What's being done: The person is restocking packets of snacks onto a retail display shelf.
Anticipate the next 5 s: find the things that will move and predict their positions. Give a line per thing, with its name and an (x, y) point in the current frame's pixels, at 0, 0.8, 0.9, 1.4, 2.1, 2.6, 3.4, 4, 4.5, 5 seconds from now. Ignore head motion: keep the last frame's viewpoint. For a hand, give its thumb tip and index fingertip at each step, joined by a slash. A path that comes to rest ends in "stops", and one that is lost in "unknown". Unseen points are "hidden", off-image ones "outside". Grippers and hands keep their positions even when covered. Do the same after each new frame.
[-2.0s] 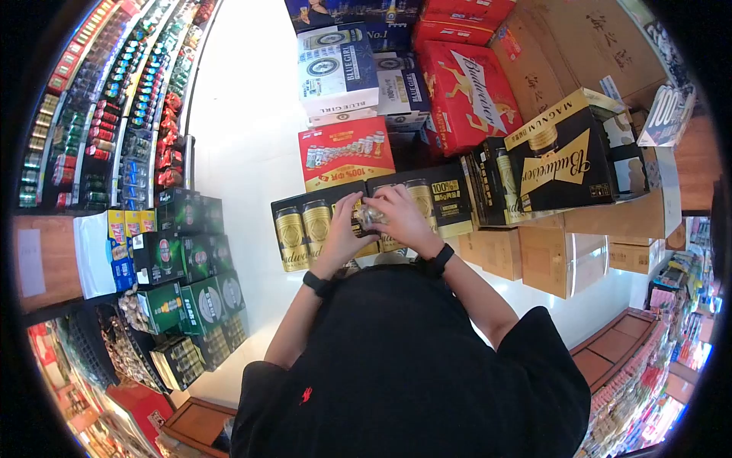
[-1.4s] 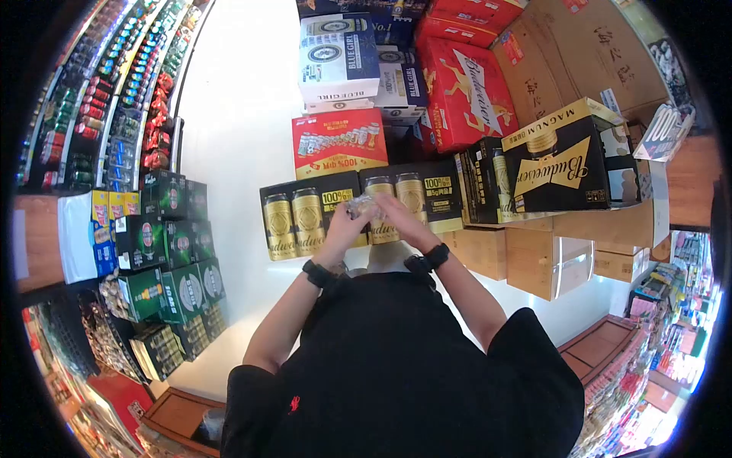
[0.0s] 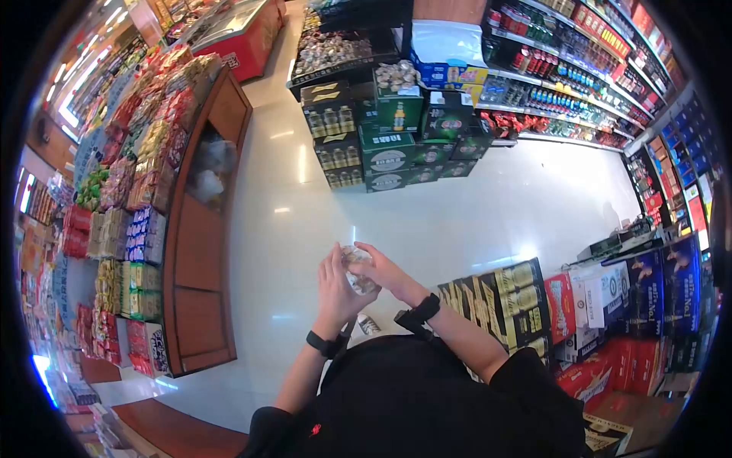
bunch of clear-wrapped round cookies: (358, 268) (243, 316) (235, 342) (201, 432) (130, 416) (101, 400) (55, 332) (81, 288) (94, 281) (94, 277)
left hand: (373, 288)/(338, 244) (263, 316)/(215, 317) (254, 341)/(209, 347) (208, 427)/(177, 440) (128, 423)/(123, 417) (100, 403)/(95, 393) (114, 372)/(118, 371) (119, 372)/(122, 370) (129, 391)/(132, 393) (131, 389)/(134, 387)
right hand: (353, 267)/(354, 249) (238, 326)/(238, 315) (229, 352)/(230, 340) (195, 437)/(198, 426) (121, 411)/(132, 418) (95, 391)/(99, 393) (50, 327)/(54, 324) (74, 285)/(80, 283) (92, 286)/(94, 278) (93, 281)/(93, 271)

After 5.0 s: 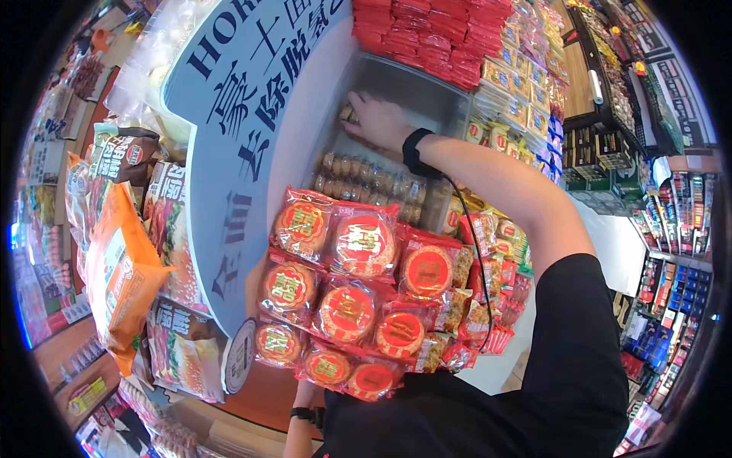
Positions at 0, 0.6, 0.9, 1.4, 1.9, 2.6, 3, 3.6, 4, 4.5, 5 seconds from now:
bunch of clear-wrapped round cookies: (356, 118) (364, 142) (361, 142) (358, 144) (358, 140) (370, 147) stops
left hand: (320, 374)/(321, 367) (319, 371)/(317, 362) (312, 363)/(313, 355) (313, 414)/(322, 410) (359, 347)/(350, 306) (355, 342)/(346, 299) (351, 344)/(345, 300) stops
right hand: (343, 127)/(354, 102) (358, 141)/(342, 126) (379, 151)/(349, 128) (375, 147)/(352, 135) (382, 145)/(357, 129) (423, 202)/(425, 180) (419, 208)/(425, 189) (430, 204)/(431, 190) (442, 176)/(433, 177) (429, 169)/(426, 163) (415, 225)/(419, 211)

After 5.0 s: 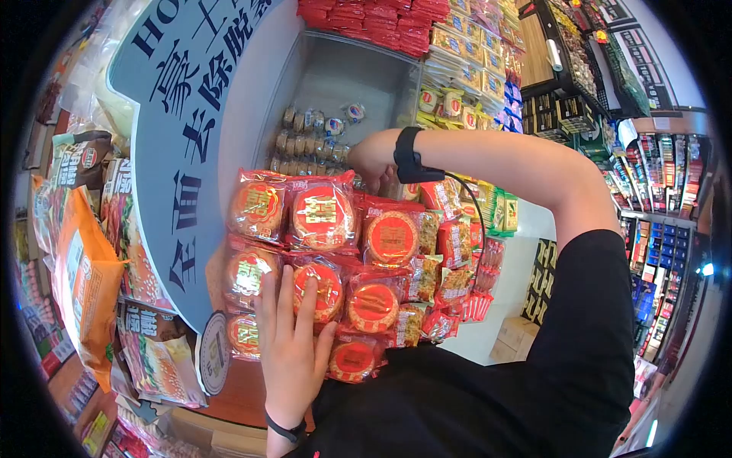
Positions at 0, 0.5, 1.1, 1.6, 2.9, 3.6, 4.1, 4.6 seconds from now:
bunch of clear-wrapped round cookies: (324, 120) (324, 120) (324, 120) (323, 122) (307, 124) (314, 121) (319, 124) (320, 123)
left hand: (324, 327)/(311, 279) (325, 327)/(312, 280) (327, 326)/(312, 282) (327, 327)/(313, 281) (337, 331)/(320, 295) (333, 325)/(317, 282) unknown
right hand: (375, 197)/(379, 183) (378, 196)/(379, 176) (372, 204)/(374, 179) (395, 145)/(390, 132) (319, 117)/(316, 112) (324, 115)/(315, 109) (337, 118)/(325, 116) (352, 120)/(354, 114)

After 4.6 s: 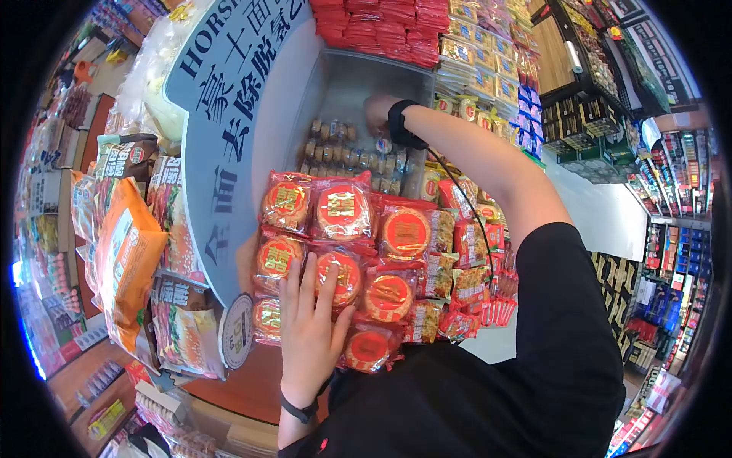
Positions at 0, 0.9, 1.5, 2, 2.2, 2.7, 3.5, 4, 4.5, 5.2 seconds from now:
bunch of clear-wrapped round cookies: (347, 133) (347, 132) (348, 132) (349, 132) (349, 133) (348, 132) (348, 132) (348, 133) (351, 132) (387, 166)
right hand: (375, 129)/(376, 123) (360, 136)/(365, 139) (380, 154)/(378, 146) (365, 150)/(374, 144) (371, 148)/(380, 141) (409, 165)/(402, 156) (377, 138)/(379, 133) (406, 146)/(403, 135) (387, 139)/(387, 138) (436, 100)/(436, 103)

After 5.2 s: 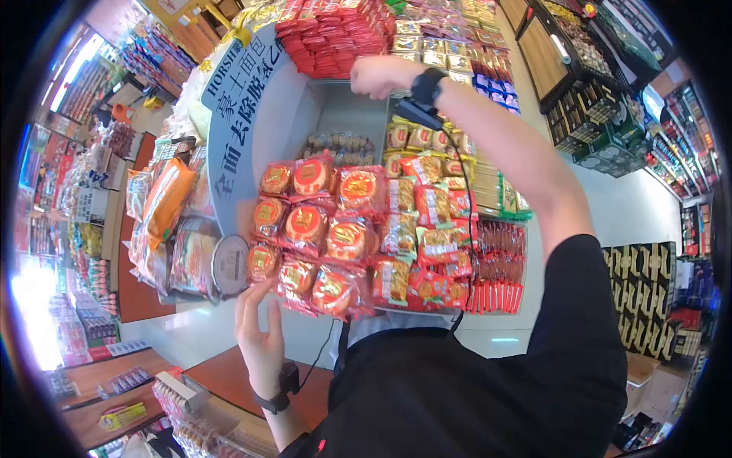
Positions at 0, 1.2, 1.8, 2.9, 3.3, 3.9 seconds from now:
left hand: (271, 300)/(268, 284) (563, 382)/(560, 374) (641, 319)/(643, 307) (680, 219)/(678, 213) (673, 174)/(672, 170) (651, 127)/(649, 122)
right hand: (357, 89)/(365, 94) (581, 386)/(582, 377) (636, 332)/(635, 323) (683, 224)/(680, 219) (680, 183)/(677, 178) (653, 133)/(651, 130)

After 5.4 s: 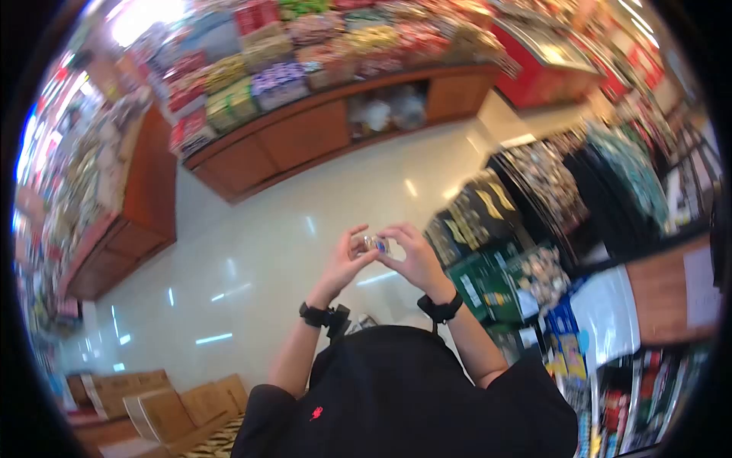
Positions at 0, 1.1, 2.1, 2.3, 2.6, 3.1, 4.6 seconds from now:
small clear-wrapped cookie packet: (371, 244) (146, 215) (130, 122) (142, 111) (146, 79) (180, 49) (230, 62)
left hand: (376, 254)/(367, 227) (147, 218)/(146, 219) (128, 123)/(131, 122) (141, 110)/(143, 111) (145, 82)/(148, 77) (167, 59)/(174, 52) (187, 58)/(195, 54)
right hand: (380, 258)/(382, 235) (146, 219)/(146, 212) (128, 123)/(132, 119) (140, 112)/(146, 108) (144, 82)/(151, 78) (180, 49)/(184, 50) (230, 63)/(234, 60)

